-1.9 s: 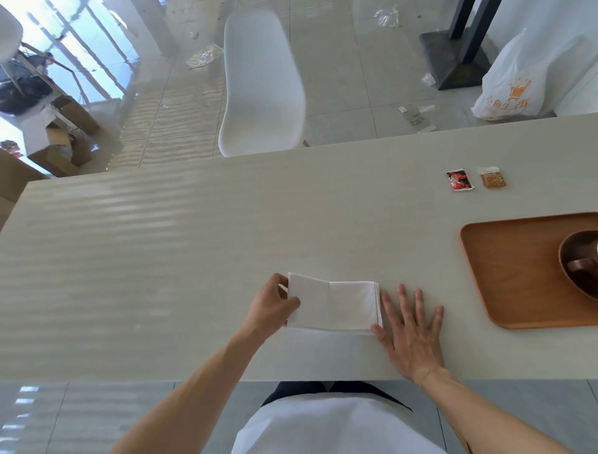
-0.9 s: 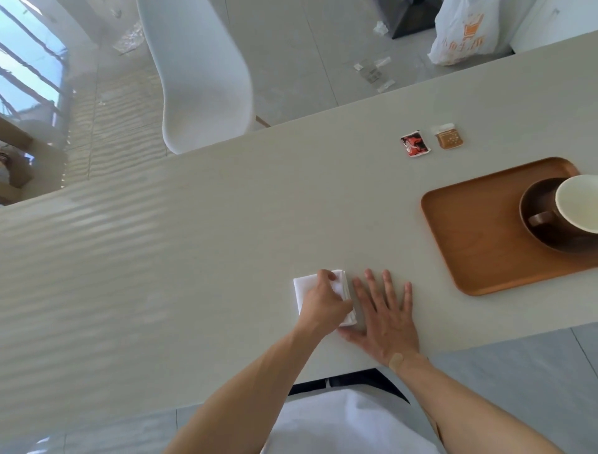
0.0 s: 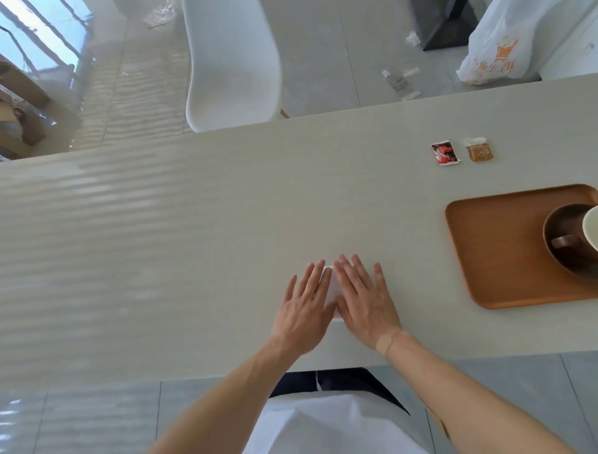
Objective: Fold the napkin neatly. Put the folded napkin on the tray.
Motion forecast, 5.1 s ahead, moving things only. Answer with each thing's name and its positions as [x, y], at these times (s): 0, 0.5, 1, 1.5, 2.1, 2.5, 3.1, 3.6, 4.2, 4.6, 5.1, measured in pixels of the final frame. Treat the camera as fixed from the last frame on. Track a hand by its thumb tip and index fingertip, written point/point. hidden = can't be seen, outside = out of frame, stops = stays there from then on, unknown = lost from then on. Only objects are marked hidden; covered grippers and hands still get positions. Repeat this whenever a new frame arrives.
white cloth napkin: [334, 292] [338, 292] [336, 292] [336, 291] [338, 298] [335, 326] [358, 395] outside outside outside [537, 308]
left hand: [332, 300]/[325, 270] [334, 301]/[327, 270] [332, 317]/[321, 285] [335, 320]/[323, 283] [332, 314]/[310, 303] [314, 329]/[312, 324] [339, 370]/[337, 358] outside/[498, 450] outside outside [511, 308]/[504, 297]
right hand: [341, 295]/[343, 265] [345, 295]/[346, 263] [347, 308]/[352, 270] [345, 306]/[350, 268] [348, 292]/[342, 269] [343, 329]/[354, 313] [370, 414]/[378, 388] outside outside outside [571, 315]/[568, 279]

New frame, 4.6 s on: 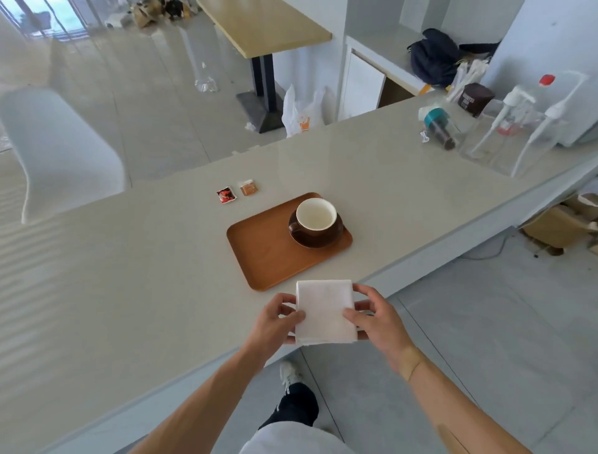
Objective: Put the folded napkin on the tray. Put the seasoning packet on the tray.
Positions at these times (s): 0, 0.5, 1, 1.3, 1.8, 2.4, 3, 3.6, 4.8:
white cloth napkin: [325, 312] [277, 277] [270, 265] stops
left hand: [300, 312]/[298, 304] [257, 282]/[254, 277] [259, 278]/[251, 266] [258, 280]/[245, 262] [261, 280]/[251, 263] [262, 280]/[252, 264] [261, 278]/[252, 265] [230, 226]/[224, 223] [227, 197]/[219, 191]
right hand: [341, 307]/[346, 285] [291, 272]/[290, 251] [286, 264]/[282, 244] [282, 265]/[277, 241] [283, 267]/[279, 245] [287, 268]/[283, 258] [286, 264]/[283, 256] [267, 200]/[265, 199] [250, 191]/[246, 182]

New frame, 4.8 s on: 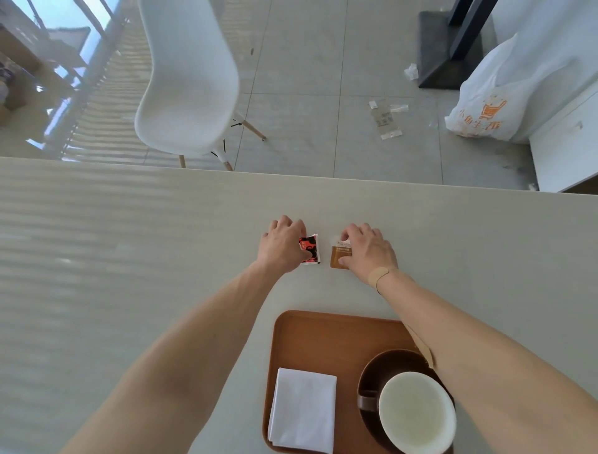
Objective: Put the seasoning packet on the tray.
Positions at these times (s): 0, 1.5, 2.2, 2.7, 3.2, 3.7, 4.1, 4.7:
red and black seasoning packet: [308, 249] [291, 349] [298, 338] stops
clear packet of brown seasoning: [342, 255] [325, 358] [322, 345] stops
left hand: [307, 252]/[302, 235] [284, 342]/[291, 336] [294, 329]/[293, 316] [297, 351]/[299, 322] [296, 353]/[298, 318] stops
right hand: [342, 258]/[346, 238] [328, 350]/[326, 342] [322, 334]/[321, 317] [318, 349]/[317, 319] [319, 354]/[322, 319] stops

